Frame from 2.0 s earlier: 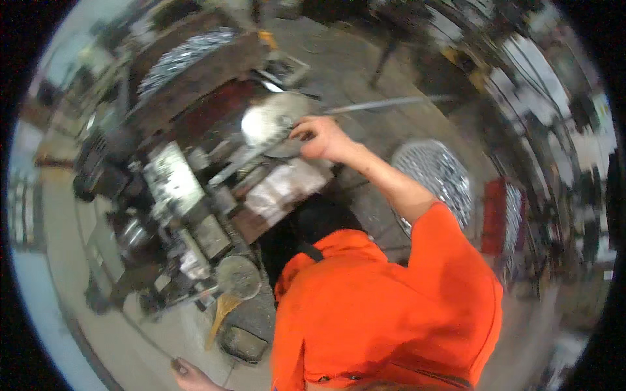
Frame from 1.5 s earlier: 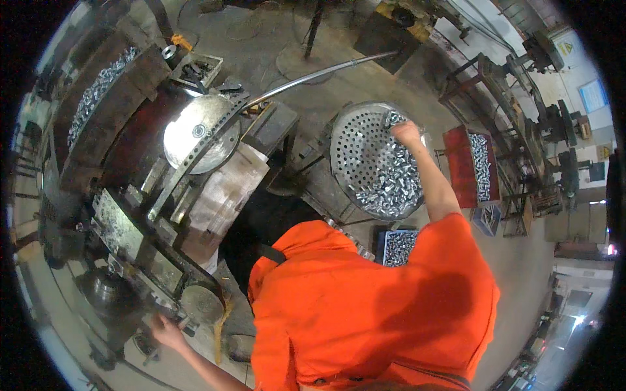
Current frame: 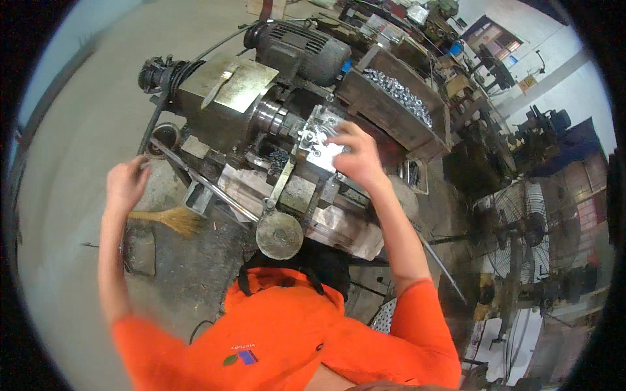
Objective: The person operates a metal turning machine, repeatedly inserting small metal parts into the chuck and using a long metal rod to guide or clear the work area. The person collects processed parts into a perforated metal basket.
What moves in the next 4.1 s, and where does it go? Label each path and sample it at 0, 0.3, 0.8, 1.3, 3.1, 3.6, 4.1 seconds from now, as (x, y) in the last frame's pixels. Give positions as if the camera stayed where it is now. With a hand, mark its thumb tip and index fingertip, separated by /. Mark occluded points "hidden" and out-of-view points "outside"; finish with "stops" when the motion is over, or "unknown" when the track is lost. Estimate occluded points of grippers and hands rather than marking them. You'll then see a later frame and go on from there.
long curved steel chuck lever: (146, 142) (136, 171) (135, 170) (99, 165) (106, 188) stops
long feed lever with perforated bar: (421, 238) (421, 238) (421, 238) (421, 238) (392, 256) (404, 246) (417, 235)
short steel lever with round hub: (213, 189) (213, 189) (213, 189) (213, 189) (204, 185) (197, 186) (210, 189)
small shiny metal part: (331, 134) (290, 130) (290, 125) (299, 126) (286, 130) stops
left hand: (148, 170)/(146, 161) (132, 230)/(121, 217) (127, 226)/(119, 223) (84, 191)/(80, 185) (175, 149)/(173, 159) (173, 153)/(170, 165) (186, 188)/(179, 185)
right hand: (337, 159)/(329, 145) (294, 139)/(290, 132) (291, 127)/(295, 128) (299, 123)/(302, 123) (374, 318)/(372, 318) (415, 301)/(424, 294) (399, 275)/(413, 262)

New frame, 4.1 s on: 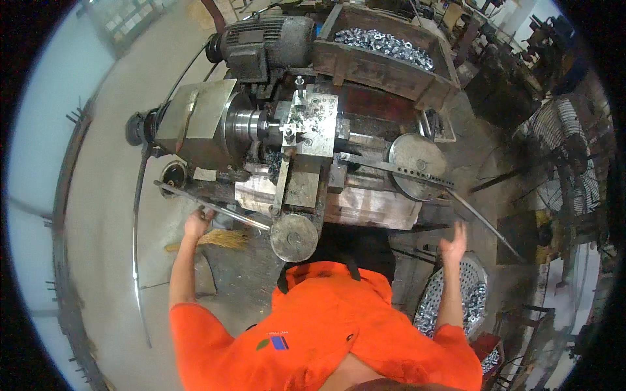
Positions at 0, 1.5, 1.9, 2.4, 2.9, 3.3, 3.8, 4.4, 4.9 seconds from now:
long curved steel chuck lever: (135, 244) (120, 242) (123, 246) (145, 224) (141, 225) (175, 229) (278, 233) stops
small shiny metal part: hidden hidden hidden hidden hidden hidden (468, 300) (458, 288) (459, 243)
left hand: (209, 213)/(203, 212) (127, 250)/(126, 251) (131, 252)/(131, 256) (167, 263)/(160, 265) (168, 247)/(155, 242) (223, 196)/(219, 186) (239, 188)/(235, 185) (245, 193)/(239, 188) (261, 179)/(268, 171)
right hand: (444, 238)/(456, 220) (273, 139)/(276, 133) (272, 139)/(274, 132) (283, 133)/(290, 124) (333, 155)/(323, 132) (429, 227)/(430, 213) (465, 300)/(467, 299) (460, 288)/(462, 291) (458, 249)/(455, 241)

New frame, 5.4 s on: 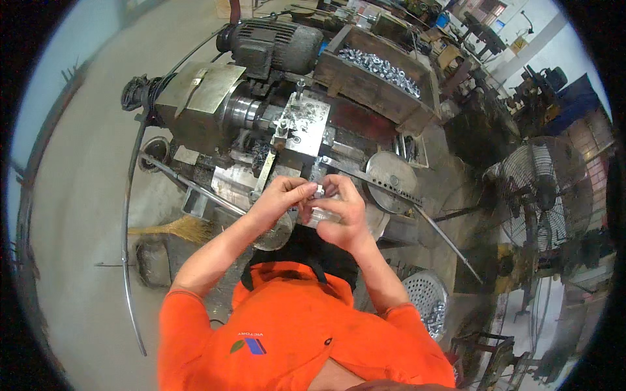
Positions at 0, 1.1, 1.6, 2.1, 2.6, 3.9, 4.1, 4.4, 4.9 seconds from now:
long curved steel chuck lever: (125, 235) (132, 186) (98, 196) (105, 210) stops
small shiny metal part: (319, 191) (270, 116) (275, 117) (265, 121) stops
left hand: (313, 183)/(314, 202) (135, 238)/(128, 238) (88, 219)/(85, 217) (193, 210)/(186, 202) (160, 177)/(158, 177) (171, 164)/(171, 165) (166, 162)/(168, 167) (187, 198)/(178, 197) (199, 206)/(190, 208)
right hand: (322, 218)/(315, 202) (265, 122)/(271, 120) (268, 114)/(274, 116) (392, 187)/(392, 180) (446, 257)/(452, 252) (438, 267)/(447, 260) (441, 244)/(456, 234) (404, 261)/(416, 249) (393, 258)/(394, 249)

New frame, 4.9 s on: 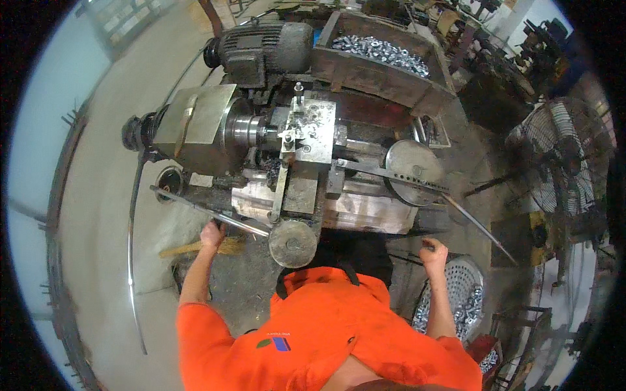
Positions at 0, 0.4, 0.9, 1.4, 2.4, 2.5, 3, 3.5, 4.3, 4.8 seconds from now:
long curved steel chuck lever: (130, 249) (130, 249) (130, 238) (134, 231) (149, 212) (154, 207) stops
small shiny metal part: (270, 131) (270, 131) (275, 131) (254, 134) hidden hidden hidden hidden hidden hidden
small shiny metal part: hidden hidden hidden hidden hidden hidden (470, 292) (473, 290) (401, 209) (333, 189)
left hand: (224, 224)/(216, 227) (221, 226)/(210, 222) (135, 222)/(129, 217) (130, 247)/(135, 257) (159, 253)/(145, 252) (158, 249)/(144, 245) (235, 192)/(228, 190) (231, 192)/(224, 190) (304, 189)/(309, 198) (319, 184)/(332, 201)
right hand: (425, 250)/(426, 240) (438, 223)/(437, 212) (280, 146)/(277, 134) (260, 149)/(261, 140) (388, 139)/(382, 119) (412, 175)/(409, 158) (464, 295)/(466, 295) (462, 301)/(466, 299) (417, 233)/(407, 221) (334, 232)/(324, 215)

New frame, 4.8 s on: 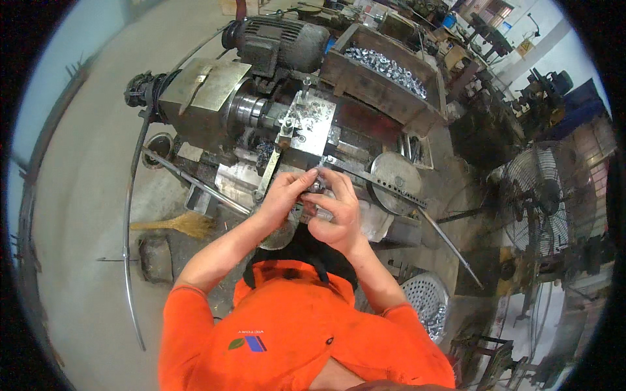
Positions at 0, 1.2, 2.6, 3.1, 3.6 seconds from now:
long curved steel chuck lever: (126, 230) (133, 186) (106, 203) stops
small shiny metal part: (318, 184) (272, 114) stops
left hand: (311, 169)/(320, 188) (138, 227)/(131, 234) (195, 206)/(190, 199) (190, 200)/(187, 196) (180, 200)/(177, 187)
right hand: (316, 216)/(310, 198) (270, 115)/(277, 114) (430, 221)/(430, 213) (443, 255)/(449, 249) (433, 271)/(439, 268)

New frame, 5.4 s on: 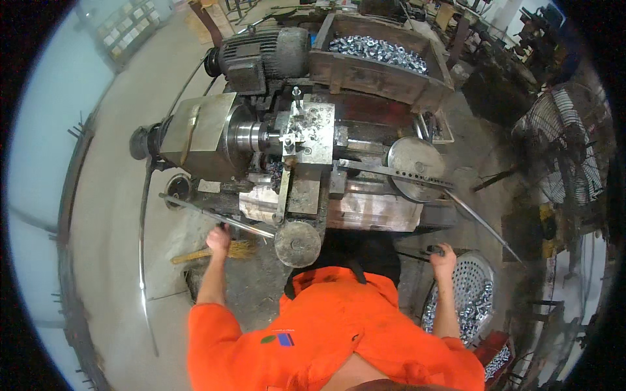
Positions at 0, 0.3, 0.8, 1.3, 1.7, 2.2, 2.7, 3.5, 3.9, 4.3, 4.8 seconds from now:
long curved steel chuck lever: (141, 249) (141, 249) (144, 245) (139, 239) (158, 228) (157, 212) (149, 191) (150, 224) (160, 219) (162, 231) (161, 235)
small shiny metal part: (273, 136) (273, 136) (273, 136) (257, 138) (262, 136) hidden hidden hidden hidden hidden hidden
small shiny metal part: hidden hidden hidden hidden hidden hidden hidden (474, 273) (499, 237) (298, 136) (273, 136)
left hand: (228, 226)/(219, 230) (230, 231)/(220, 227) (161, 223)/(156, 217) (145, 253)/(142, 264) (173, 262)/(166, 270) (170, 243)/(167, 242) (171, 235)/(170, 236) (162, 246)/(161, 249) (171, 240)/(171, 242) (176, 263)/(164, 258) (180, 278)/(167, 272)
right hand: (435, 256)/(440, 245) (440, 237)/(442, 227) (303, 153)/(299, 136) (267, 154)/(268, 145) (272, 149)/(272, 143) (392, 98)/(390, 73) (460, 273)/(470, 265) (469, 272)/(474, 275) (500, 240)/(497, 238) (319, 159)/(303, 145) (278, 144)/(275, 141)

